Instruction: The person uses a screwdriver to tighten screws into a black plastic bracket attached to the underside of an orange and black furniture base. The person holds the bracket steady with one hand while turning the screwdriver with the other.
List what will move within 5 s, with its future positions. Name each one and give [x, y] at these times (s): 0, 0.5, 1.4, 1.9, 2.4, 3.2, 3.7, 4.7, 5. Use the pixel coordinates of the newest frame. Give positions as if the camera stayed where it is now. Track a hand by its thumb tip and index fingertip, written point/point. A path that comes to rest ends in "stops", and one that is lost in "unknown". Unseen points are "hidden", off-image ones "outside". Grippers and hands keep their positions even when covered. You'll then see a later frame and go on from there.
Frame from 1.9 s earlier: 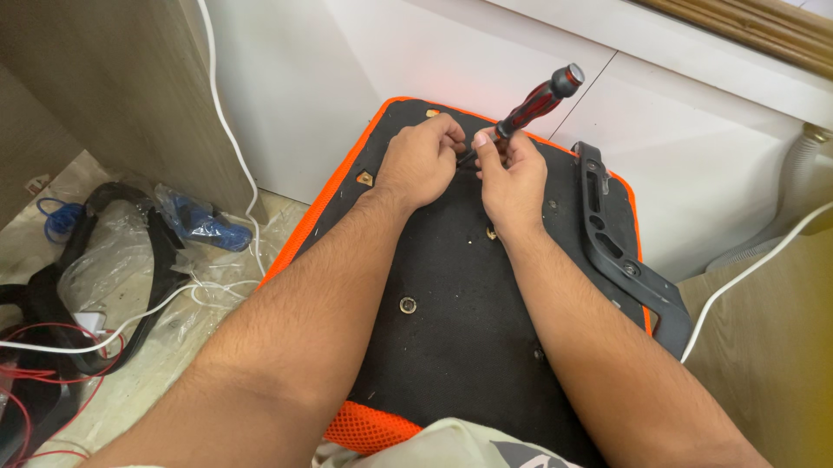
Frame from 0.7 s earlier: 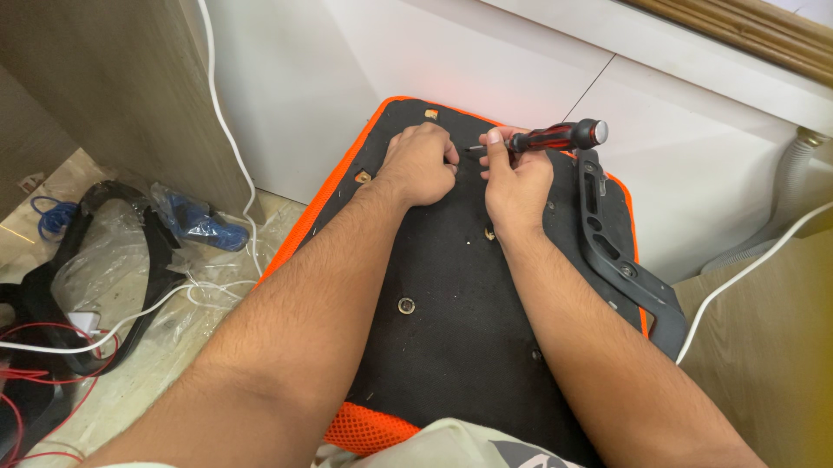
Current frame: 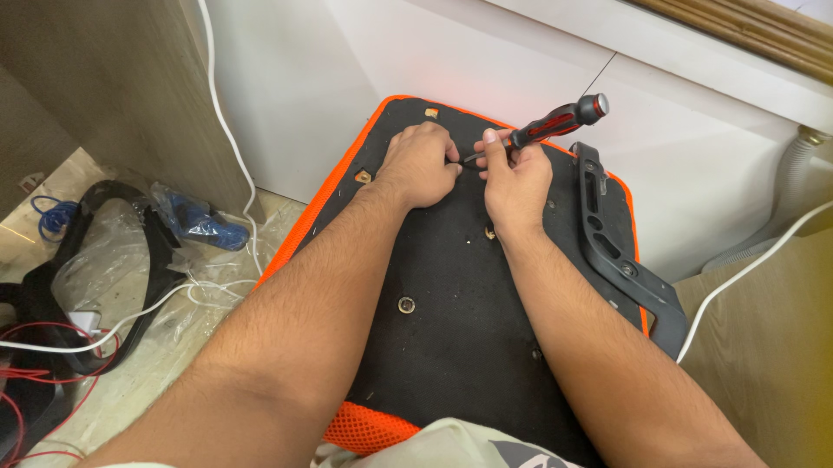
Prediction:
red and black screwdriver: [538, 130] [535, 129] [523, 118] [519, 116] [522, 114] [522, 126] [523, 125] [518, 123] [515, 117]
left hand: [456, 172]/[452, 164] [439, 165]/[449, 160] [456, 169]/[453, 160] [462, 164]/[454, 164] [465, 159]/[464, 158] [461, 161]/[457, 162] [465, 162]/[455, 163] [461, 157]/[458, 160] [459, 170]/[453, 154]
right hand: [490, 132]/[490, 139] [486, 133]/[486, 141] [471, 141]/[480, 145] [471, 142]/[470, 149] [475, 137]/[467, 139] [468, 140]/[467, 147] [471, 142]/[470, 151] [469, 138]/[469, 142] [469, 134]/[475, 148]

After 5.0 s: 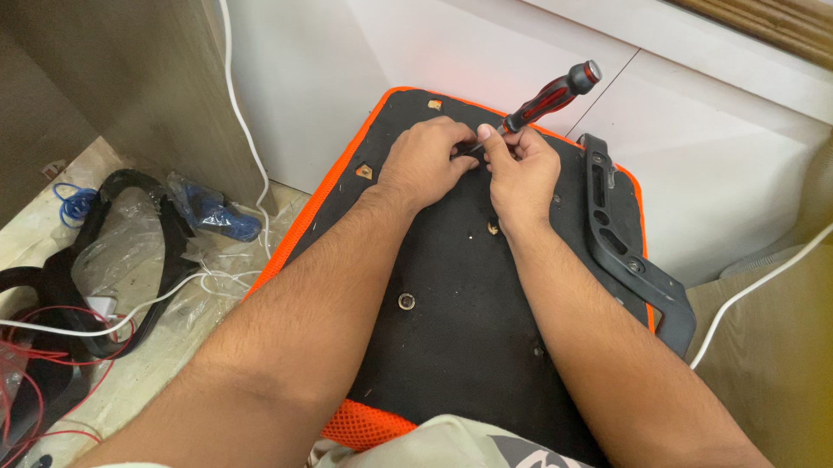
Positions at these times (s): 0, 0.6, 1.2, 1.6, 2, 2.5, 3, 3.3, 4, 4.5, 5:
red and black screwdriver: [531, 110] [534, 127] [536, 116] [544, 115] [520, 112] [546, 121] [542, 117] [535, 110] [532, 108] [534, 106] [538, 115]
right hand: [483, 128]/[489, 142] [482, 130]/[476, 137] [505, 124]/[511, 104] [521, 119]/[510, 113] [496, 126]/[495, 133] [530, 122]/[532, 130] [523, 124]/[526, 133] [510, 117]/[520, 123] [497, 121]/[505, 123] [506, 118]/[504, 113] [504, 122]/[514, 126]

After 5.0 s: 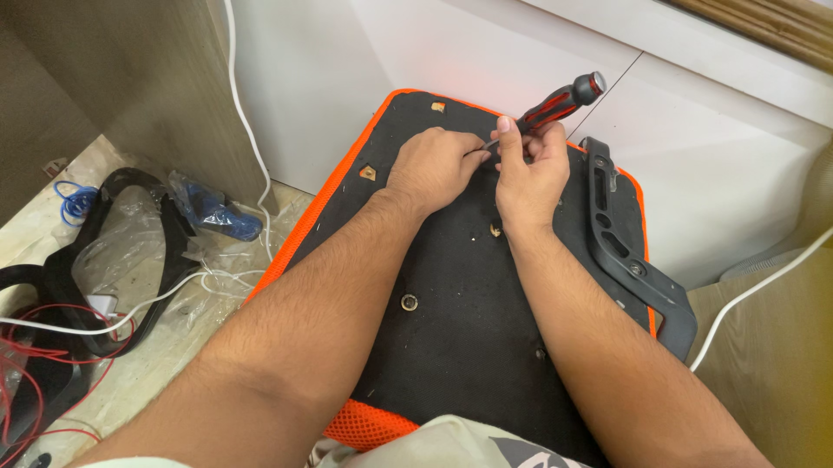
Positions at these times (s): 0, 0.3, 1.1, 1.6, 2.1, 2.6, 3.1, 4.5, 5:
right hand: [506, 122]/[516, 126] [505, 121]/[516, 121] [503, 122]/[515, 124] [508, 123]/[509, 110] [507, 122]/[514, 120] [509, 124]/[508, 120] [507, 124]/[504, 122] [513, 125]/[511, 113] [502, 123]/[511, 125]

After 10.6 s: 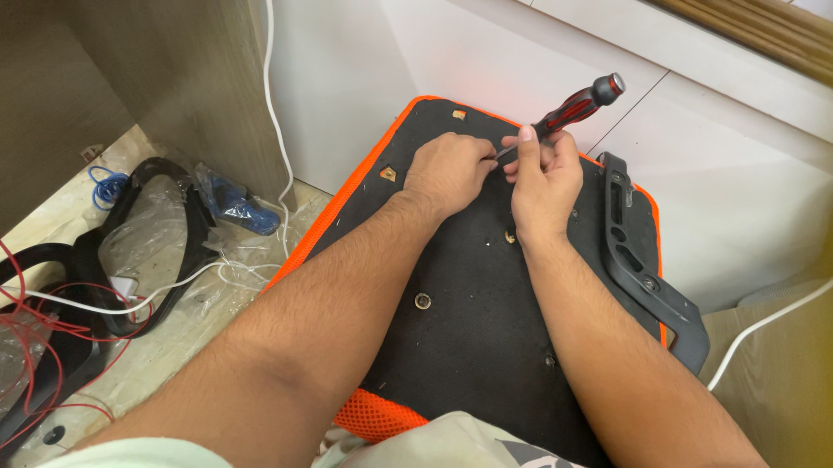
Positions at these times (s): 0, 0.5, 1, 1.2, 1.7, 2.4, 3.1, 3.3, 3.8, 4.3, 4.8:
red and black screwdriver: [557, 120] [559, 120] [560, 125] [565, 133] [617, 134] [748, 189] [699, 183] [699, 179] [705, 128] [702, 113] [694, 125]
left hand: [492, 164]/[489, 161] [492, 163]/[489, 164] [490, 169]/[485, 164] [482, 173]/[482, 161] [470, 176]/[476, 167] [480, 169]/[480, 167] [491, 174]/[493, 164] [491, 176]/[492, 164] [492, 178]/[492, 164] [490, 177]/[492, 165] [499, 171]/[493, 159]
right hand: [529, 130]/[529, 127] [533, 132]/[527, 126] [523, 133]/[530, 134] [537, 134]/[537, 124] [595, 123]/[584, 124] [730, 176]/[709, 178] [683, 166]/[679, 168] [680, 164]/[676, 168] [673, 125]/[675, 136] [667, 124]/[709, 114] [759, 66]/[752, 72]

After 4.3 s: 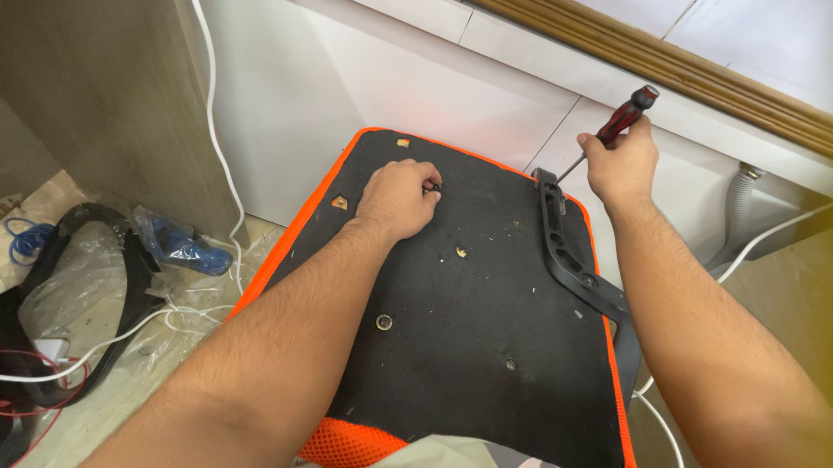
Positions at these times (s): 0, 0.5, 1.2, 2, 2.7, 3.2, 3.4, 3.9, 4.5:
red and black screwdriver: [610, 130] [604, 140] [599, 137] [589, 135] [593, 138] [591, 139] [594, 140] [622, 154] [582, 184]
right hand: [583, 141]/[616, 130] [647, 89]/[644, 94] [674, 81]/[633, 95] [655, 74]/[606, 96] [660, 71]/[622, 98] [639, 69]/[613, 99] [640, 67]/[617, 101] [706, 77]/[656, 112] [645, 149]/[613, 168]

